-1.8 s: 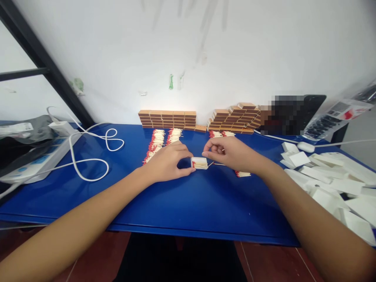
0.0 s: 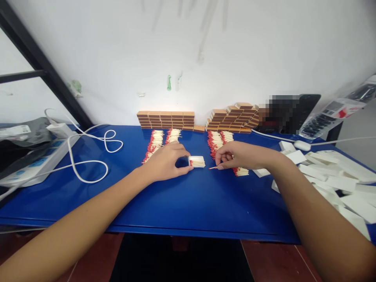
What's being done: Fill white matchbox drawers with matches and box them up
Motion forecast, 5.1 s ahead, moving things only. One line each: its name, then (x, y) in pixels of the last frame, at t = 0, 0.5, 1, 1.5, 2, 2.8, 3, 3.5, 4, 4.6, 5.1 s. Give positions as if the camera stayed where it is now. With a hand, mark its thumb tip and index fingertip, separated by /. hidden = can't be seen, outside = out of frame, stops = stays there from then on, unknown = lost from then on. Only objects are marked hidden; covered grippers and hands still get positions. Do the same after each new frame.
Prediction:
red-tipped match: (213, 168) (205, 160) (198, 162) hidden hidden hidden hidden hidden hidden hidden hidden
small pinch of red-tipped matches: hidden hidden hidden hidden hidden hidden hidden hidden hidden (216, 163) (201, 163)
right hand: (215, 170)/(220, 169) (208, 163)/(214, 165) (200, 162)/(203, 165) (205, 165)/(207, 167) (204, 163)/(205, 165) (204, 166)/(207, 168) (203, 165)/(206, 166) (202, 167)/(206, 168) (211, 157)/(218, 159) (220, 165)/(227, 165) (205, 165)/(208, 166)

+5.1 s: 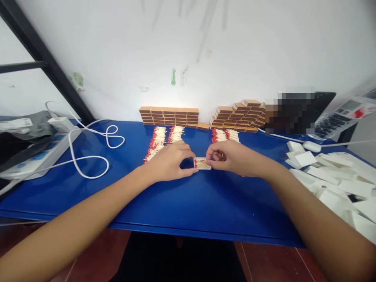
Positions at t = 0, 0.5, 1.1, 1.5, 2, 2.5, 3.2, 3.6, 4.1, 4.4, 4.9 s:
red-tipped match: hidden hidden (219, 162) (216, 163) (203, 162) hidden hidden hidden hidden hidden hidden
right hand: (209, 163)/(211, 164) (202, 162)/(204, 164) (223, 165)/(226, 166) (222, 168)/(224, 167) (209, 159)/(211, 162) (208, 164)/(209, 165) (208, 164)/(210, 167) (207, 162)/(209, 166) (208, 163)/(213, 166) (206, 158)/(210, 162) (222, 160)/(228, 161)

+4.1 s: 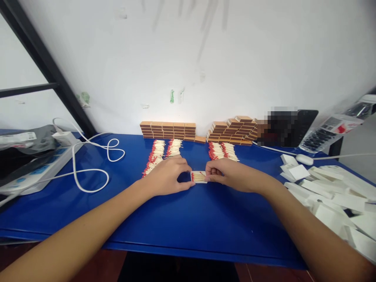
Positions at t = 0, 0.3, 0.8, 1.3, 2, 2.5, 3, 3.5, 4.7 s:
white matchbox drawer with matches: (199, 177) (199, 178) (200, 177) (199, 177) (199, 175) (200, 176) (200, 178) (197, 169) (197, 172)
small pinch of red-tipped matches: hidden hidden (219, 171) (215, 173) (211, 174) (205, 172) (200, 175) hidden hidden
red-tipped match: hidden hidden hidden hidden (214, 184) (214, 184) (214, 184) (209, 177) (211, 175)
left hand: (194, 184)/(192, 176) (195, 184)/(193, 176) (194, 183)/(192, 176) (194, 183)/(193, 175) (193, 181)/(193, 174) (195, 183)/(194, 175) (195, 183)/(193, 176) (191, 174)/(188, 169) (192, 177)/(189, 172)
right hand: (206, 177)/(211, 180) (204, 173)/(208, 177) (219, 174)/(225, 175) (218, 175)/(222, 177) (216, 177)/(216, 178) (207, 172)/(211, 175) (202, 173)/(207, 177) (209, 182)/(216, 184) (212, 176)/(217, 177)

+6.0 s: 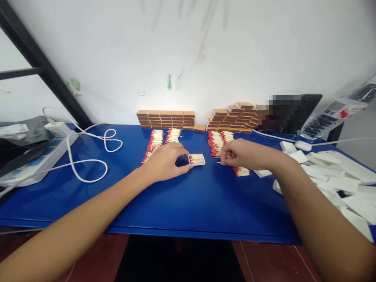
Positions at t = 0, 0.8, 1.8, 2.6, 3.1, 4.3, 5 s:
small pinch of red-tipped matches: hidden hidden (218, 163) (200, 162) hidden hidden hidden
right hand: (219, 165)/(225, 166) (217, 160)/(221, 161) (218, 167)/(223, 167) (200, 160)/(204, 163) (221, 157)/(224, 159) (201, 164)/(202, 165) (221, 163)/(225, 164)

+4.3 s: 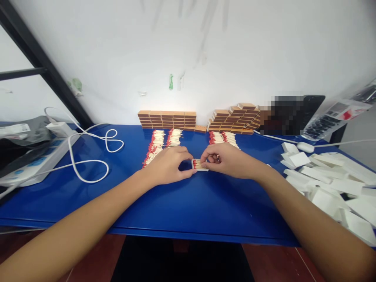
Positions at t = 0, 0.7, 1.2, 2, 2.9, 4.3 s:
small pinch of red-tipped matches: hidden (217, 160) (210, 156) (205, 158) hidden hidden
right hand: (203, 166)/(203, 166) (222, 164)/(226, 166) (210, 161)/(218, 162) (207, 158)/(209, 159) (222, 168)/(225, 169) (220, 169)/(221, 171)

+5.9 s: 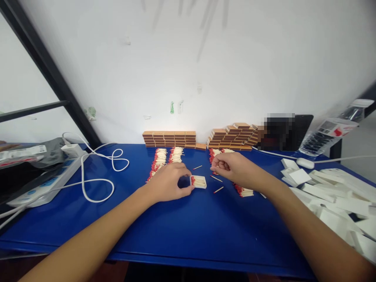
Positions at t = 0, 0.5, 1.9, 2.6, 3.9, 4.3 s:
red-tipped match: (219, 190) (216, 192) (198, 168) (199, 176) hidden hidden
right hand: (212, 170)/(216, 174) (218, 193)/(223, 193) (204, 169)/(207, 172) (201, 175)/(204, 178) (217, 174)/(222, 178) (223, 176)/(224, 180)

